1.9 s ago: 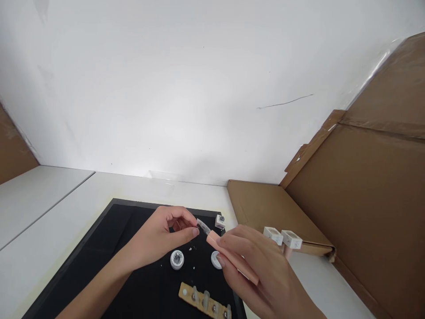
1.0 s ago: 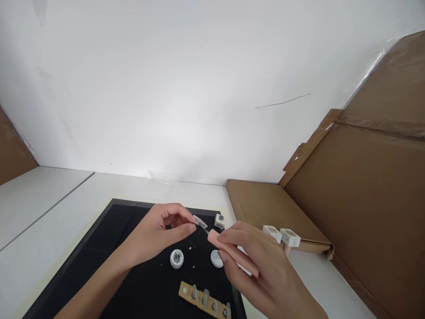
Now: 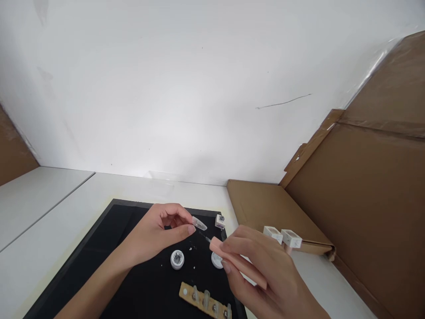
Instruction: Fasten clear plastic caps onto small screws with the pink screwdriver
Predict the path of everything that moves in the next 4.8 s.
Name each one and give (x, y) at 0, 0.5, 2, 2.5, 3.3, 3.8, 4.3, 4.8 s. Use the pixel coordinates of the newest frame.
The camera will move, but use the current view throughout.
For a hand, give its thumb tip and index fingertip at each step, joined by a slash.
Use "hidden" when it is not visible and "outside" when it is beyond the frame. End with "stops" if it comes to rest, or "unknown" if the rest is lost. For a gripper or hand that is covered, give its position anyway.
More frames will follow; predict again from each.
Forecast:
pink-handled brush applicator: (235, 261) (233, 258) (240, 262) (235, 259) (237, 260) (238, 261) (243, 265) (240, 264)
clear nail tip on small metal stand: (198, 223) (201, 227) (202, 229) (203, 228) (201, 227) (199, 227) (198, 226) (203, 234)
left hand: (196, 225)/(194, 229) (198, 228)/(197, 233) (199, 232)/(198, 235) (199, 232)/(199, 236) (197, 229)/(196, 233) (197, 228)/(195, 231) (196, 228)/(195, 231) (200, 236)/(199, 239)
right hand: (231, 252)/(219, 256) (229, 248)/(220, 254) (234, 253)/(224, 255) (229, 253)/(220, 254) (231, 253)/(222, 256) (232, 254)/(223, 256) (239, 259)/(232, 262) (234, 255)/(227, 261)

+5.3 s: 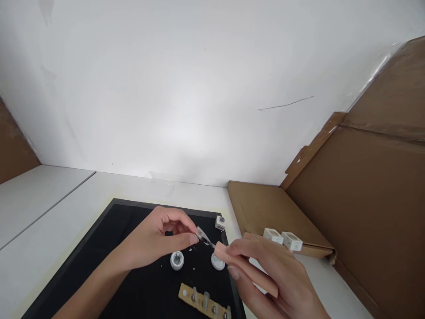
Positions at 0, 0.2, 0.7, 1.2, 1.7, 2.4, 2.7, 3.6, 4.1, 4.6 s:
pink-handled brush applicator: (243, 268) (243, 267) (245, 268) (254, 280) (243, 271) (247, 274) (251, 264) (237, 268) (238, 269) (241, 270)
right hand: (235, 258)/(229, 263) (236, 258)/(230, 263) (236, 256)/(228, 260) (244, 263)/(236, 266) (237, 260)/(224, 260) (239, 265)/(226, 265) (243, 260)/(232, 267) (238, 270)/(217, 267) (241, 267)/(219, 260) (240, 266)/(220, 258)

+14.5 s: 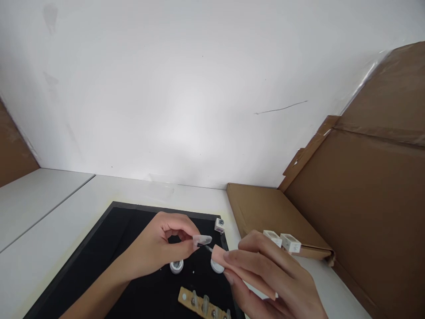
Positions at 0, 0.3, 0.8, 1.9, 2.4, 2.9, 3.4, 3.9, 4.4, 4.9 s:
pink-handled brush applicator: (240, 270) (249, 267) (246, 266) hidden hidden hidden hidden (180, 250) (230, 225) (247, 245)
clear nail tip on small metal stand: (202, 240) (198, 239) (200, 240) (184, 219) (182, 217) (184, 220) (185, 221) (185, 222) (185, 217) (193, 237)
left hand: (197, 243)/(202, 249) (198, 240)/(200, 248) (198, 242)/(200, 250) (183, 222)/(184, 224) (181, 223)/(182, 223) (183, 224)/(184, 225) (185, 224)/(185, 226) (187, 226)/(185, 228) (187, 219)/(184, 225) (195, 240)/(189, 243)
right hand: (234, 262)/(219, 256) (241, 258)/(231, 255) (237, 257)/(226, 254) (174, 257)/(175, 250) (171, 259)/(171, 249) unknown

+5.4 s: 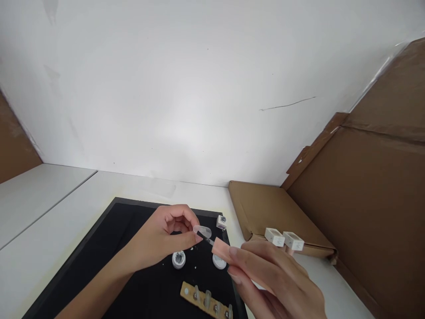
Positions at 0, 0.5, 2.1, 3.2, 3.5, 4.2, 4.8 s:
pink-handled brush applicator: (240, 263) (240, 261) (242, 264) (246, 261) (259, 265) (243, 261) (247, 270)
right hand: (236, 258)/(221, 245) (236, 255)/(220, 239) (239, 260)/(222, 249) (242, 248)/(226, 243) (248, 255)/(237, 248) (242, 250)/(224, 242) (242, 255)/(227, 254)

